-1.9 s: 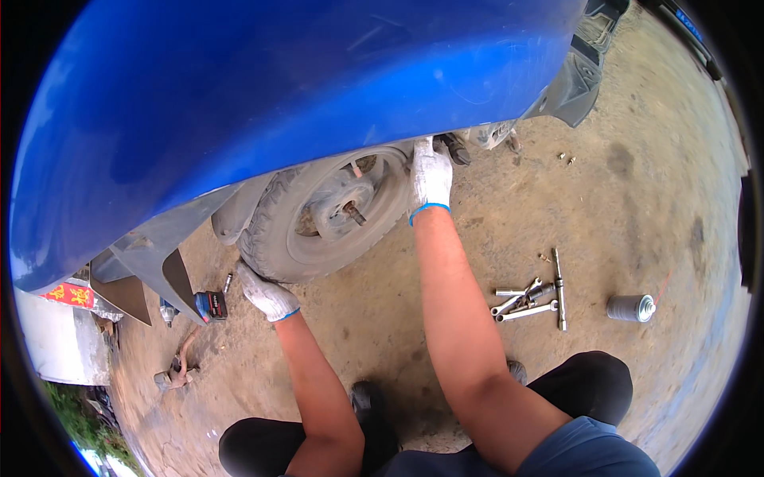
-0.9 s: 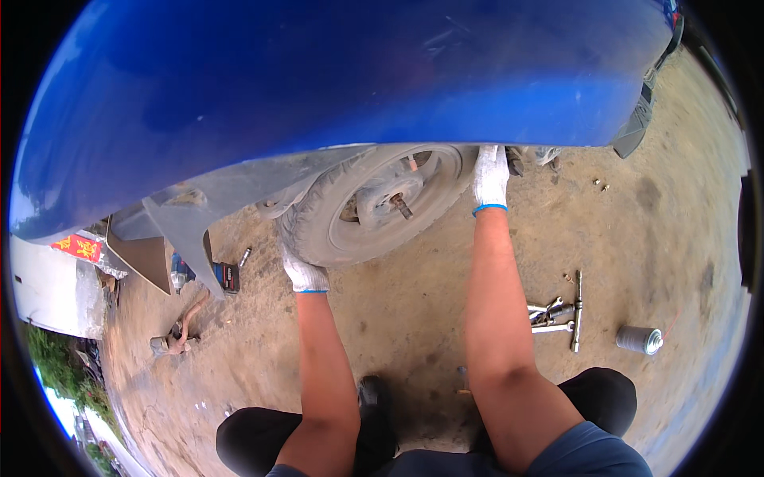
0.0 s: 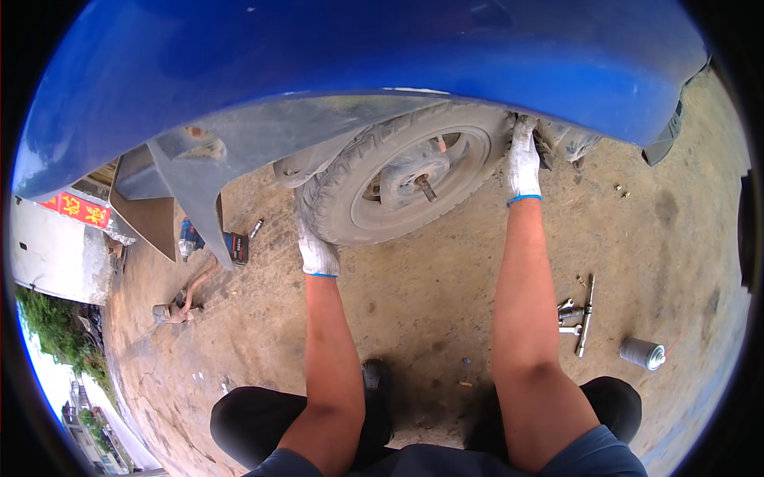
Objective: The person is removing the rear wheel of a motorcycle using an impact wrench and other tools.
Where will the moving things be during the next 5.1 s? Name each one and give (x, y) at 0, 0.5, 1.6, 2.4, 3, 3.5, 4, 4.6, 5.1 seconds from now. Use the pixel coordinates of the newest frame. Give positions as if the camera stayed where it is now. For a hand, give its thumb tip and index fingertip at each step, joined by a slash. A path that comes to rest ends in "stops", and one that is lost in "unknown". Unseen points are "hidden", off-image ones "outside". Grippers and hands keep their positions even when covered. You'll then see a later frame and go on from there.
dusty motorcycle rear wheel: (408, 176) (389, 185) (408, 182) (404, 188) (415, 190) (427, 184) (413, 189) (410, 190) (407, 187)
left hand: (300, 207)/(310, 189) (299, 211)/(313, 194) (307, 214)/(316, 197) (296, 208)/(294, 186) (307, 175)/(306, 165) (318, 172)/(311, 161) (324, 179)/(311, 165) (287, 200)/(288, 185) (269, 196)/(281, 181)
right hand: (530, 123)/(518, 115) (542, 144)/(517, 132) (535, 118)/(522, 114) (513, 126)/(507, 123) (524, 126)/(509, 123) (508, 126)/(506, 122) (517, 126)/(507, 123) (501, 134)/(510, 128) (503, 154)/(489, 151)

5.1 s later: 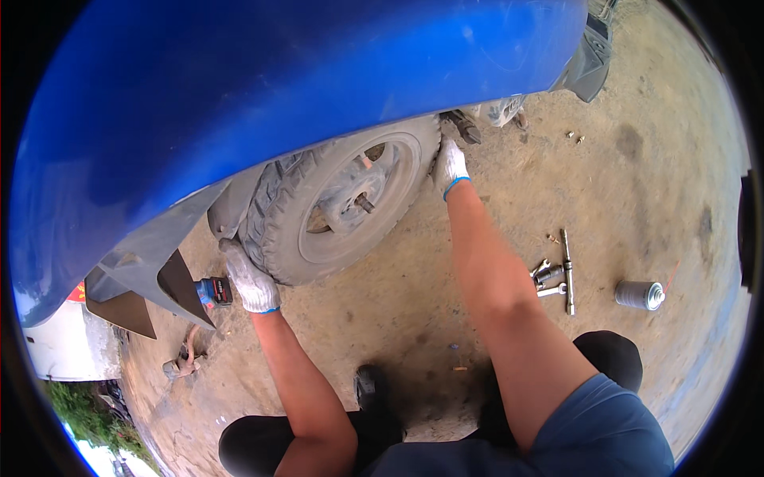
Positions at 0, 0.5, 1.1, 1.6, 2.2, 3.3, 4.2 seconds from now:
left hand: (220, 245)/(230, 224) (216, 242)/(229, 215) (218, 250)/(224, 231) (226, 245)/(227, 229) (237, 234)/(244, 220) (237, 239)/(246, 225) (251, 241)/(246, 229)
right hand: (440, 134)/(426, 134) (438, 131)/(424, 128) (439, 133)/(425, 131) (438, 132)/(425, 129) (428, 109)/(445, 108) (447, 127)/(433, 124) (455, 130)/(445, 127)

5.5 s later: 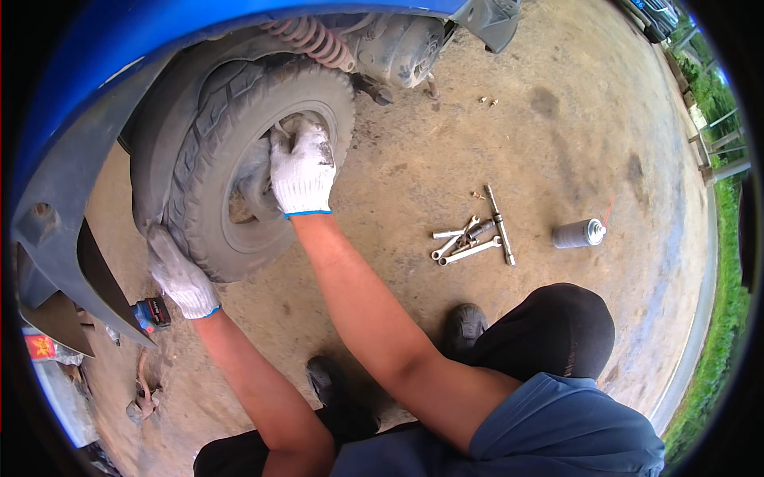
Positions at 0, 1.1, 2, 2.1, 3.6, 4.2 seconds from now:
left hand: (154, 230)/(154, 222) (156, 230)/(161, 220) (149, 251)/(158, 224) (144, 259)/(157, 223) (356, 205)/(365, 212) (342, 171)/(354, 168)
right hand: (279, 128)/(286, 139) (284, 136)/(296, 135) (284, 136)/(294, 129) (280, 139)/(293, 130) (473, 214)/(480, 208) (359, 158)/(364, 151)

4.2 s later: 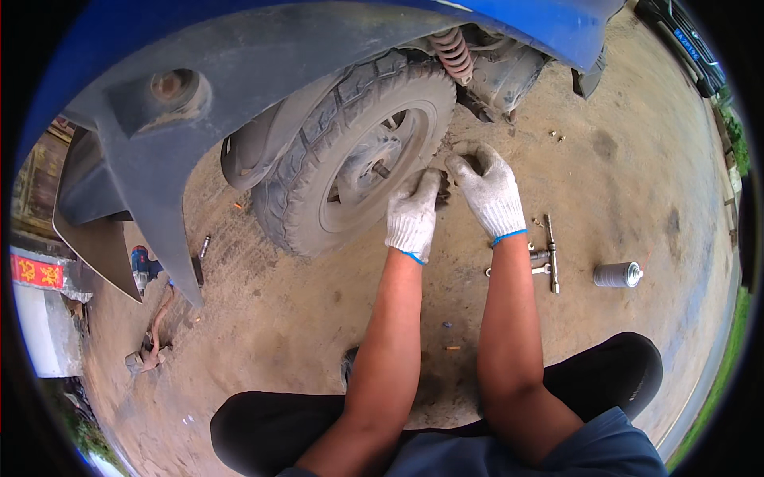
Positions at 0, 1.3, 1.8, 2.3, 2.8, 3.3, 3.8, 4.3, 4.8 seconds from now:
small metal axle nut: (460, 149) (408, 143) hidden hidden hidden hidden hidden hidden hidden
left hand: (439, 173)/(447, 172) (404, 141)/(405, 137) (399, 141)/(391, 125) (406, 147)/(396, 124) (406, 146)/(394, 122) (407, 145)/(393, 126) (409, 145)/(395, 124) (416, 144)/(400, 129) (413, 141)/(404, 134)
right hand: (457, 164)/(460, 159) (412, 156)/(411, 151) (409, 154)/(408, 151) (410, 158)/(410, 153) (412, 158)/(410, 150) (413, 155)/(412, 149) (415, 156)/(415, 150) (418, 155)/(416, 147) (420, 155)/(421, 148)

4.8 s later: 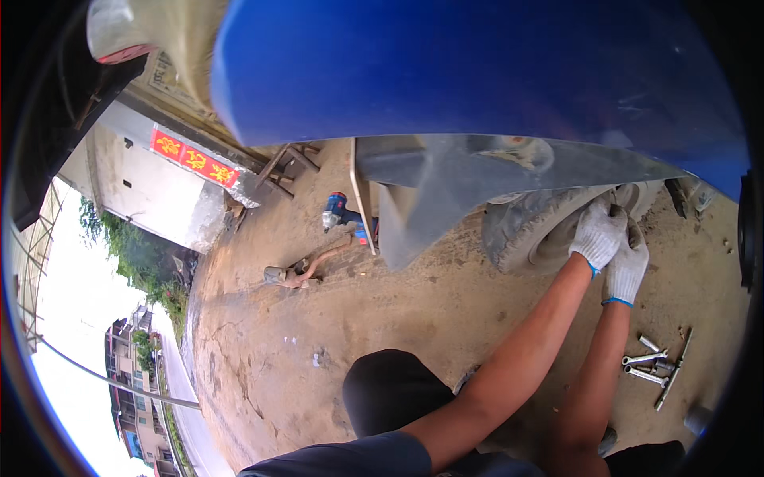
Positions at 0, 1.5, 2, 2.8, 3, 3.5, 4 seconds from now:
left hand: (618, 209)/(612, 199) (583, 189)/(585, 189) (602, 209)/(602, 188) (611, 211)/(611, 184) stops

